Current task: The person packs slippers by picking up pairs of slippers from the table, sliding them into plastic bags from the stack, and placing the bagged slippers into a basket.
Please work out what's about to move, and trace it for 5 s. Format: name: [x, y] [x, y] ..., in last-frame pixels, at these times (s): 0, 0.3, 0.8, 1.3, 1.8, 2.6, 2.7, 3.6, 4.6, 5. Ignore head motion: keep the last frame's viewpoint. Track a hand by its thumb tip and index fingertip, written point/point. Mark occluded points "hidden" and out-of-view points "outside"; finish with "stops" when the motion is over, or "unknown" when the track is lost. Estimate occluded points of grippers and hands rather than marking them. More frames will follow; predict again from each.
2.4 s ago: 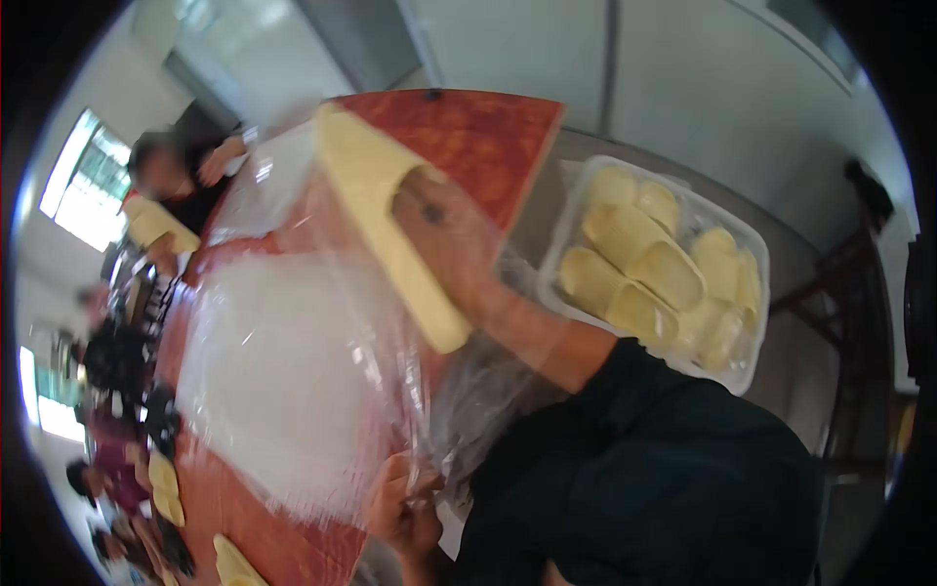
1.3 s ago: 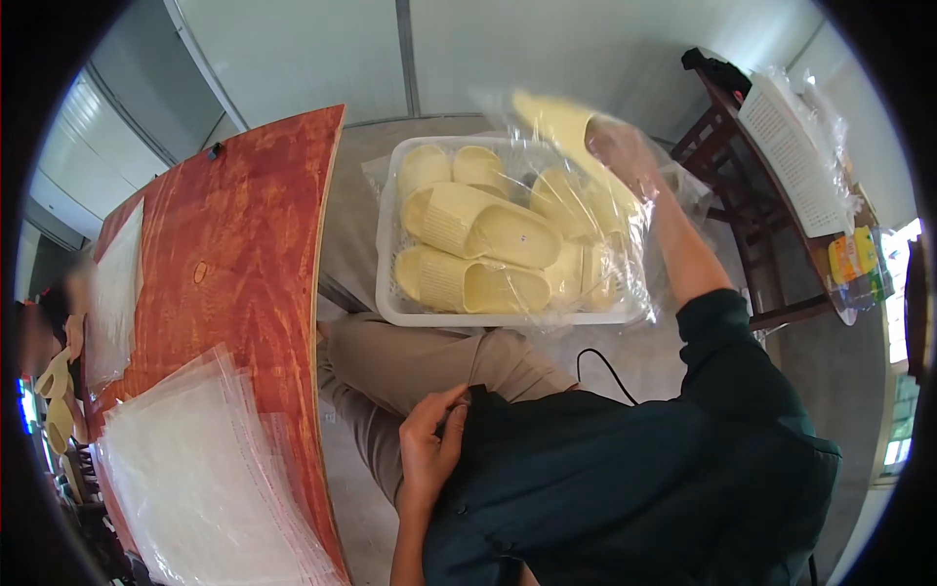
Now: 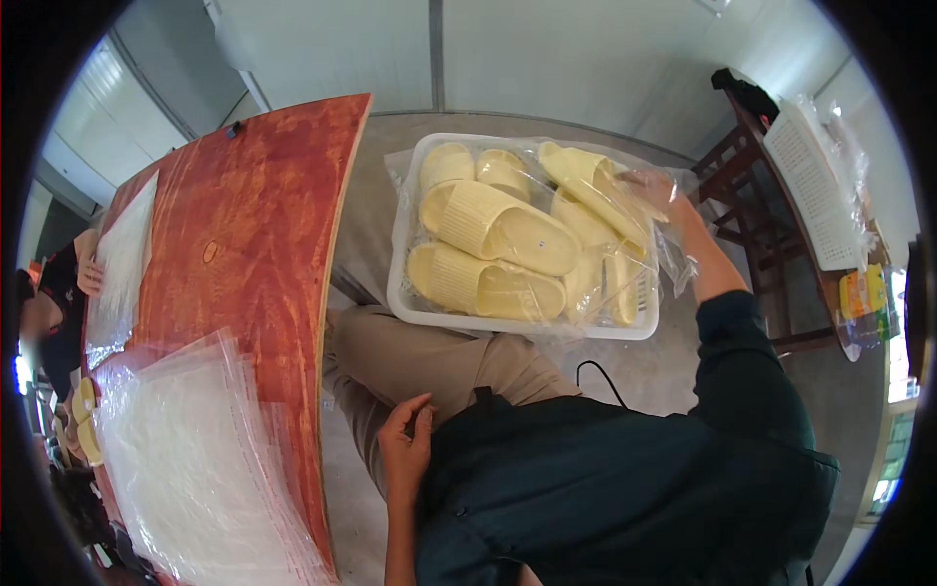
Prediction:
pair of yellow slippers: outside outside outside outside outside outside outside [185, 555] [194, 554] [160, 551]
left hand: [427, 408]/[428, 397] [420, 416]/[421, 404] [416, 445]/[412, 431] outside outside outside outside [196, 542]/[170, 541] [195, 582]/[188, 584] outside
right hand: [628, 184]/[622, 177] [693, 195]/[692, 193] [355, 210]/[337, 200] [183, 272]/[178, 258] [192, 281]/[188, 266] [184, 287]/[183, 277] [184, 286]/[182, 276] [173, 290]/[176, 280] [178, 499]/[158, 468] [143, 490]/[126, 452]

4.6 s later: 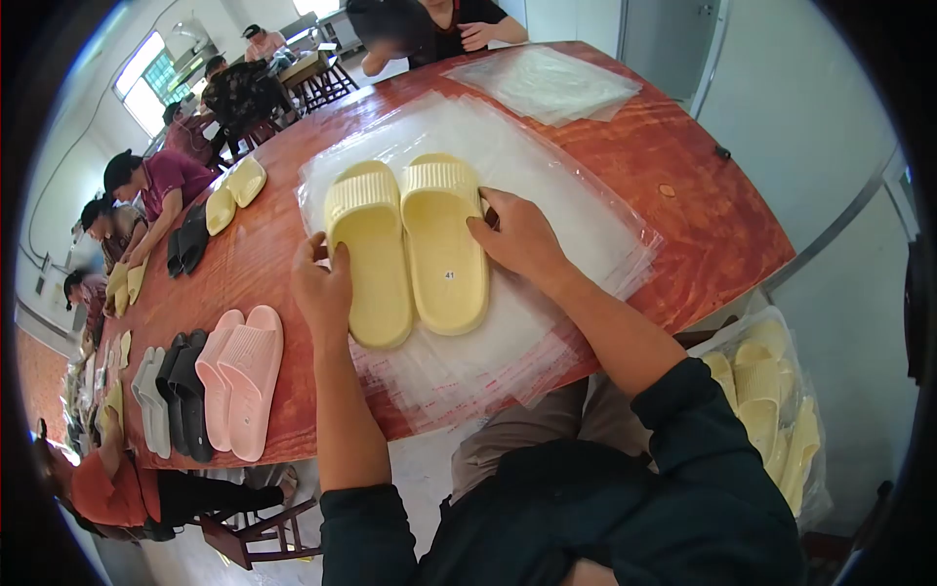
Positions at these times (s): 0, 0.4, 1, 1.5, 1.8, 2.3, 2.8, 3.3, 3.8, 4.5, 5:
pair of yellow slippers: [407, 249] [426, 211] [440, 208] [447, 236] [466, 269] [473, 272] [444, 200] [461, 233] [447, 239] [629, 166] [687, 237]
left hand: [340, 247]/[324, 236] [339, 229]/[329, 211] [356, 231]/[351, 214] [376, 251]/[331, 225] [365, 278]/[317, 242] [374, 280]/[317, 253] [384, 244]/[374, 229] [406, 247]/[398, 237] [398, 242]/[398, 233] [506, 313]/[507, 274] [498, 301]/[497, 286]
right hand: [471, 222]/[482, 191] [502, 184]/[515, 155] [506, 180]/[519, 155] [526, 184]/[533, 142] [521, 191]/[533, 153] [543, 197]/[567, 147] [513, 185]/[523, 155] [506, 192]/[525, 156] [432, 225]/[462, 206] [638, 153]/[615, 151] [697, 223]/[695, 197]

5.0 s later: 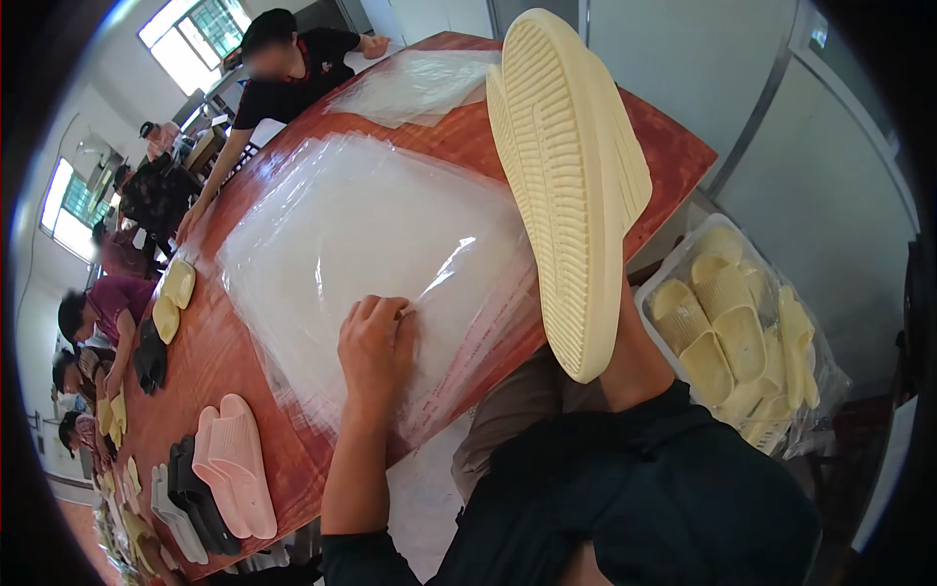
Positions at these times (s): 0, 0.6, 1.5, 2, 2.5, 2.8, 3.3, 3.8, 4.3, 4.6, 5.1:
pair of yellow slippers: [568, 188] [594, 210] [520, 308] [494, 302] [491, 258] [479, 260] [515, 238] [596, 206] [694, 243] [787, 273] [759, 304]
clear plastic bag: [381, 271] [393, 264] [388, 254] [398, 257] [476, 200] [491, 219] [539, 235] [614, 231] [701, 269] [780, 283] [751, 312]
left hand: [410, 320]/[404, 307] [424, 316]/[421, 309] [419, 341]/[424, 332] [487, 337]/[496, 324] [536, 356]/[545, 352] [581, 370]/[595, 361] [628, 416]/[640, 413] [588, 396]/[550, 341] [613, 395]/[616, 379] [636, 399]/[638, 392] [617, 388]/[619, 384]
right hand: [571, 170]/[564, 144] [610, 197]/[602, 179] [527, 304]/[528, 283] [496, 305]/[506, 289] [515, 267]/[527, 247] [503, 274]/[515, 256] [550, 244]/[552, 227] [634, 236]/[633, 204] [718, 281]/[722, 256] [804, 297]/[809, 285] [764, 295]/[770, 306]

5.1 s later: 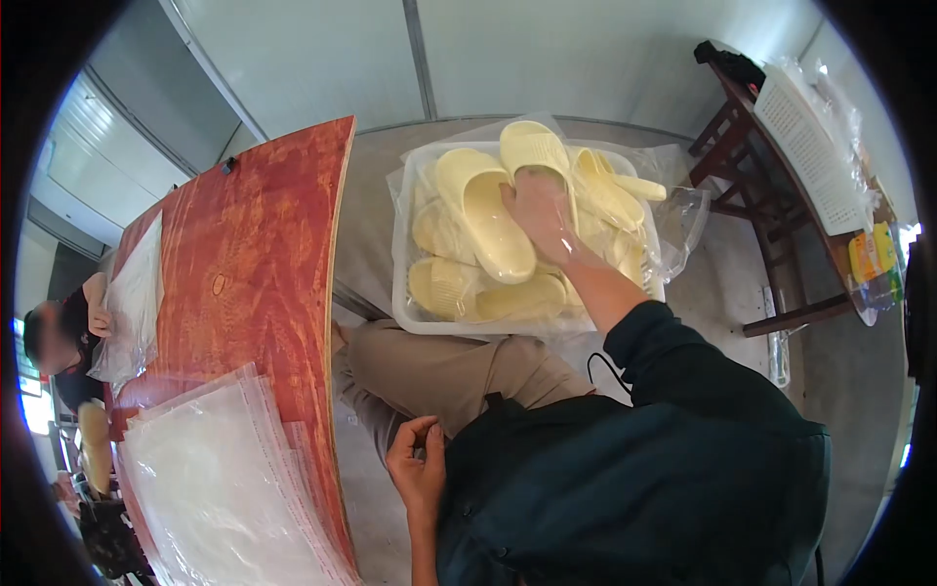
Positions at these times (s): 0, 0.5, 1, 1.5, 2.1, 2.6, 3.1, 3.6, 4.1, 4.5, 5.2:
pair of yellow slippers: [505, 198] [493, 196] [492, 200] [475, 218] stops
clear plastic bag: [505, 212] [493, 206] [493, 211] [473, 234] stops
pair of pink slippers: outside outside outside outside outside outside outside [194, 512] [216, 510] stops
left hand: [434, 428]/[433, 422] [423, 432]/[423, 427] [407, 445]/[407, 441] [410, 449]/[409, 443] [409, 549]/[400, 545] outside outside [181, 535]/[198, 550] [206, 519]/[211, 525] [207, 523]/[205, 519] [214, 549]/[208, 552]
right hand: [502, 186]/[521, 185] [483, 179]/[505, 180] [511, 212]/[523, 189] [459, 374]/[459, 369] [206, 502]/[204, 493] [210, 493]/[210, 486] [201, 491]/[202, 483] [179, 472]/[179, 462] [208, 495]/[182, 449] [208, 482]/[182, 440] [204, 482]/[177, 437]

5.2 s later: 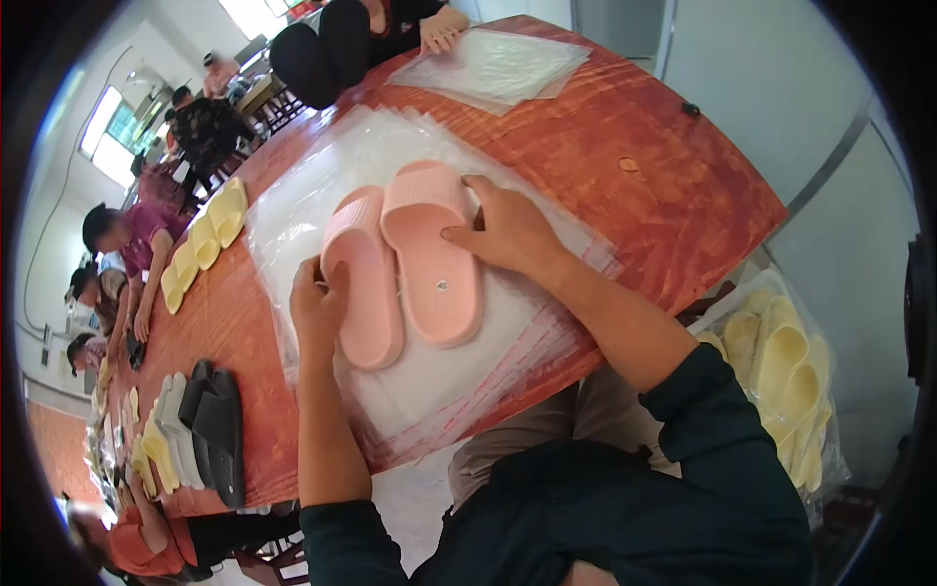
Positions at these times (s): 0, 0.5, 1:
pair of pink slippers: [403, 261] [390, 239] [400, 237]
left hand: [343, 267]/[327, 258] [314, 259]/[326, 255] [327, 267]/[330, 251]
right hand: [447, 237]/[469, 181] [448, 198]/[449, 183] [444, 201]/[437, 194]

